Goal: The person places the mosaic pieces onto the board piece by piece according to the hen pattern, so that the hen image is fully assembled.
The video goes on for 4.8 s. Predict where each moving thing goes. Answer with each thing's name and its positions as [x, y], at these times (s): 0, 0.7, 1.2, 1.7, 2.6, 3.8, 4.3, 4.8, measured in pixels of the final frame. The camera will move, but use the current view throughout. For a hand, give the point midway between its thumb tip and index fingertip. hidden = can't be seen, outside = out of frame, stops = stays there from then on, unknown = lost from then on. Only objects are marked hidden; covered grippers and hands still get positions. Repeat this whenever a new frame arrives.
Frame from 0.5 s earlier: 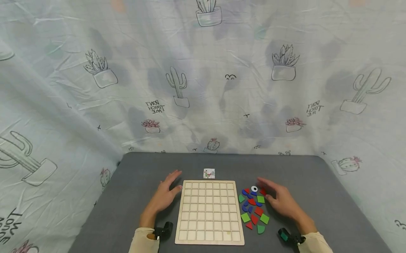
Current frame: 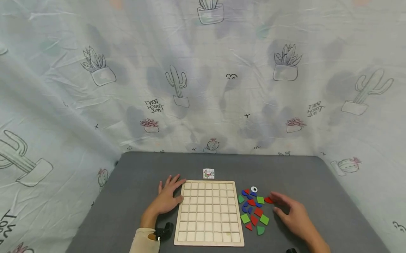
red quarter-circle tile: [269, 200] [273, 205] [272, 208] [271, 205] [216, 192] [194, 192] stops
right hand: [271, 202] [270, 204] [270, 205] [271, 204] [215, 192] [191, 190] [191, 191] [195, 188]

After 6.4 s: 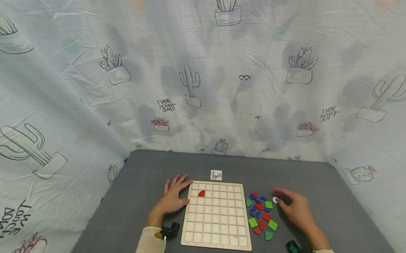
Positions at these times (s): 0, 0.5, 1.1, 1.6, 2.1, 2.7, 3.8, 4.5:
white round eye tile: [275, 200] [276, 205] [276, 208] [276, 207] [257, 197] [223, 195] [200, 198] [199, 200]
right hand: [274, 197] [278, 208] [275, 208] [274, 207] [255, 198] [220, 195] [197, 197] [202, 196]

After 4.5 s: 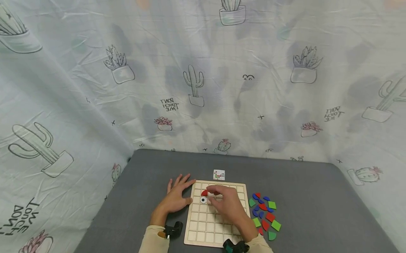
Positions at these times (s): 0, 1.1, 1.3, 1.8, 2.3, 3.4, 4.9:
red triangle tile: [261, 231] [261, 231] [261, 231] [261, 231] [260, 231] [245, 212] [196, 201]
right hand: [206, 196] [266, 226] [266, 235] [263, 244] [259, 235] [243, 214] [190, 200]

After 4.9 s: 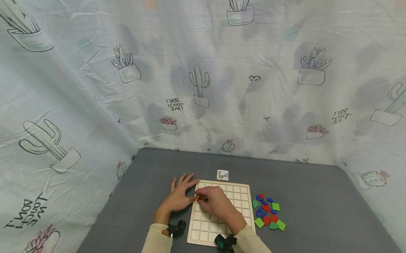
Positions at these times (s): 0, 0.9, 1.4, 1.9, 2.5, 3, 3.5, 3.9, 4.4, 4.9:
light green square tile: [281, 225] [281, 225] [281, 225] [281, 225] [281, 224] [283, 216] [257, 208] [237, 205] [219, 206] [209, 207]
right hand: [193, 199] [212, 207] [255, 222] [285, 228] [281, 227] [284, 218] [258, 209] [237, 206] [218, 207] [207, 208]

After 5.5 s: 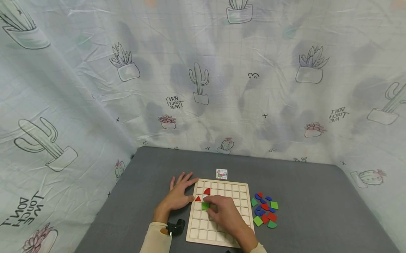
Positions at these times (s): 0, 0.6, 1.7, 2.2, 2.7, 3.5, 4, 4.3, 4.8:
light green square tile: [274, 205] [274, 205] [274, 205] [274, 205] [274, 205] [277, 206] [279, 211] [268, 209] [242, 210]
right hand: [204, 207] [204, 207] [271, 211] [280, 205] [274, 204] [278, 206] [279, 211] [268, 208] [242, 209]

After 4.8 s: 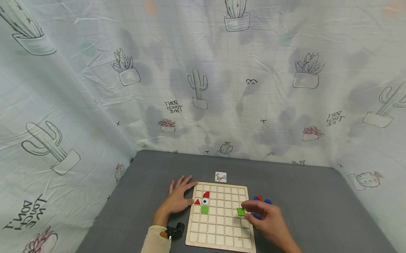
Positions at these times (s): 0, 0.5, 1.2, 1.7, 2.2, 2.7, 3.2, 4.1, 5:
light green square tile: [241, 212] [219, 213] [206, 218] stops
dark green quarter-circle tile: [271, 227] [271, 227] [271, 227] [271, 227] [271, 227] [271, 227] [271, 227] [271, 232] [269, 236]
right hand: [242, 211] [220, 214] [203, 219] [201, 220] [205, 218] [238, 222] [267, 232] [269, 238] [264, 239]

